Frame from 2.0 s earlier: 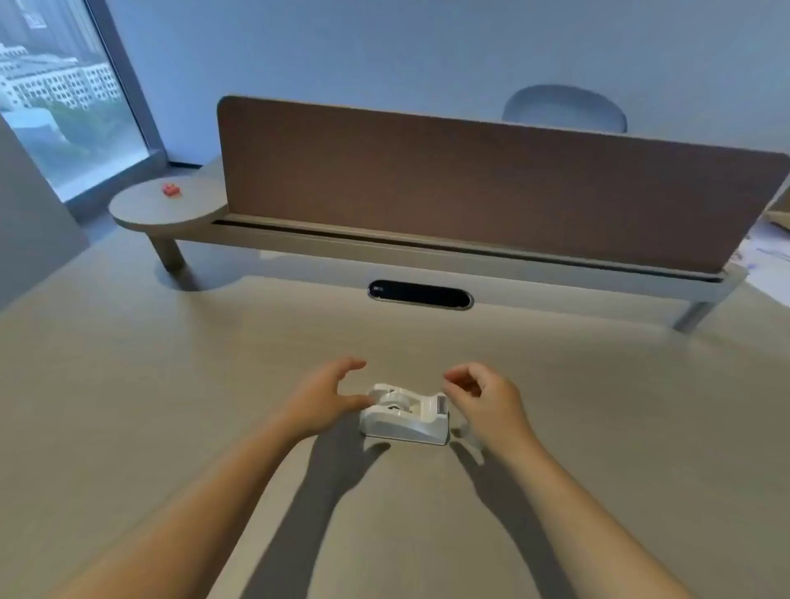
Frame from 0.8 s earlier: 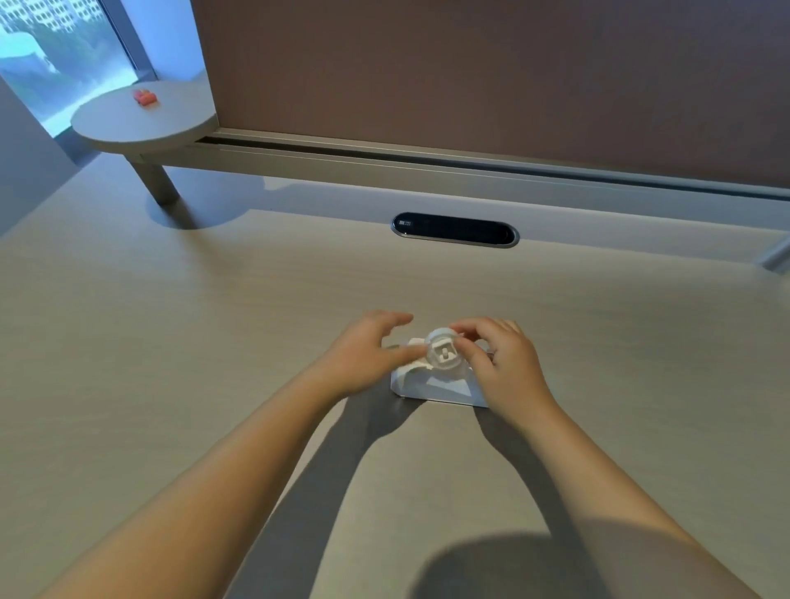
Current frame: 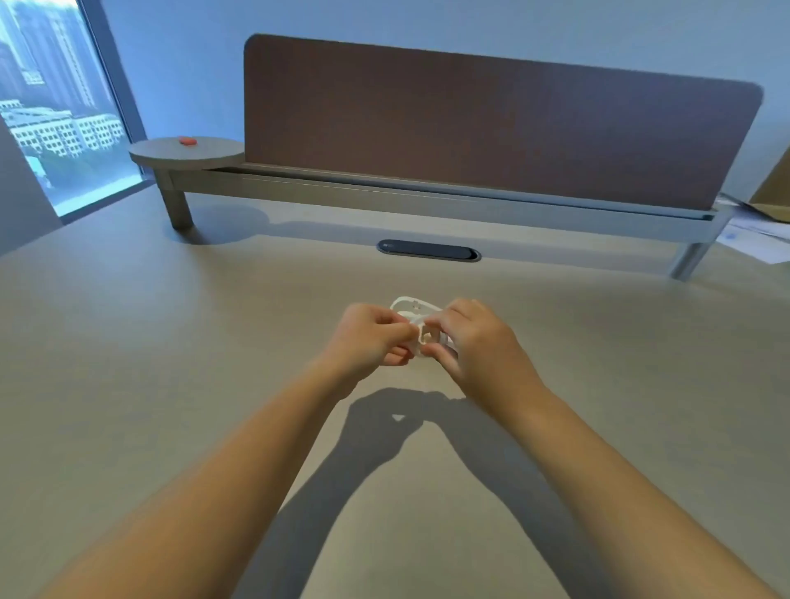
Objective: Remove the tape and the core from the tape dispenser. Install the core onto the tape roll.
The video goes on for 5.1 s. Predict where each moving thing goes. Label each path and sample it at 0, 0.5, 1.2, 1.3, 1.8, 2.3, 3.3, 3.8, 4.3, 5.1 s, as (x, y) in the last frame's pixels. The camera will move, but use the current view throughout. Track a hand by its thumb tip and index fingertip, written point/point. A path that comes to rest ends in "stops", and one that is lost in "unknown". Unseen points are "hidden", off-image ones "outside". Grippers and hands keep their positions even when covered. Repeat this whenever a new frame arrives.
white square plastic core: (426, 333) (441, 362) (542, 375) (552, 377) (579, 379) (517, 363) (476, 365) (473, 368) (482, 376) (478, 377)
empty white tape ring: (417, 335) (432, 365) (451, 396) stops
translucent tape roll: hidden hidden (509, 350) (509, 350) (513, 349) (487, 359) (461, 364) (465, 371) (483, 372) (478, 374)
left hand: (417, 328)/(425, 339) (424, 346)/(433, 361) (440, 358)/(435, 361) (468, 357)/(464, 346) (499, 346)/(495, 343) (478, 341)/(494, 347) (465, 353)/(476, 366) (465, 354)/(480, 367) (475, 362)/(481, 365) (474, 367)/(472, 368)
right hand: (424, 351)/(428, 334) (432, 368)/(441, 354) (534, 366)/(536, 354) (544, 370)/(544, 361) (574, 370)/(574, 366) (510, 362)/(517, 350) (468, 366)/(473, 351) (467, 371)/(467, 359) (484, 365)/(489, 366) (472, 367)/(490, 372)

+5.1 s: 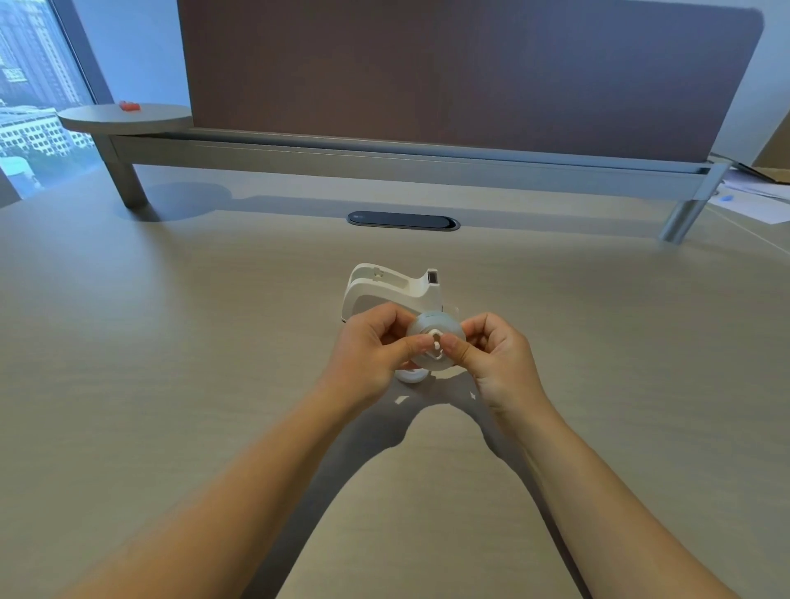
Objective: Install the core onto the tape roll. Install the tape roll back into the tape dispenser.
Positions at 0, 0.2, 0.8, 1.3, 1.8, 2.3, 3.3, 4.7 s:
white square plastic core: (436, 343) (425, 338) (412, 346) (373, 294) (377, 271) (381, 280) stops
translucent tape roll: (436, 340) (427, 337) (412, 339) (373, 289) (379, 264) (384, 273) stops
left hand: (434, 333)/(429, 333) (424, 324)/(433, 328) (392, 307)/(418, 332) (361, 277)/(368, 271) (372, 251)/(373, 244) (376, 262)/(378, 253) (360, 259)/(362, 256) (366, 284)/(362, 269)
right hand: (432, 333)/(450, 337) (425, 329)/(440, 332) (420, 346)/(424, 340) (418, 294)/(421, 270) (387, 294)/(400, 259) (387, 292)/(397, 263) (394, 259)/(398, 256) (416, 249)/(394, 251)

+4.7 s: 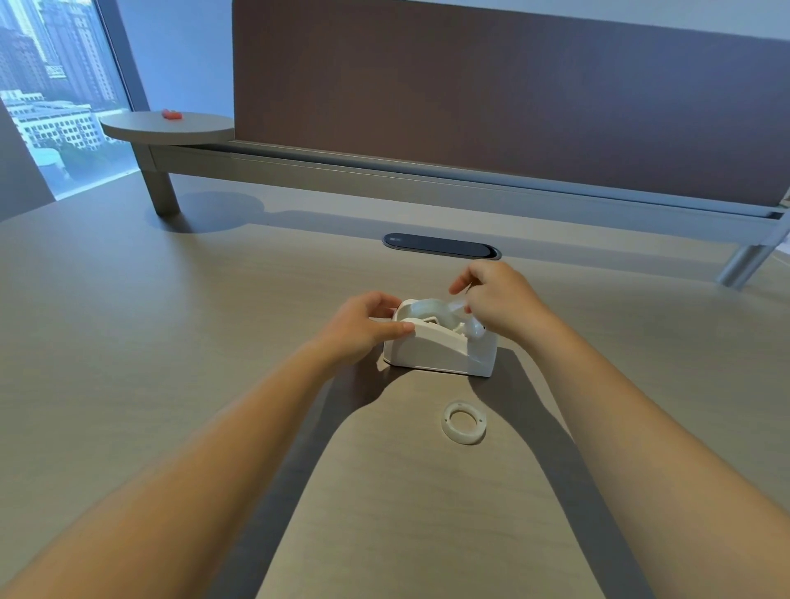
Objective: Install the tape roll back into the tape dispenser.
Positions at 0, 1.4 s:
right hand: (472, 289)/(446, 289) (486, 335)/(493, 339)

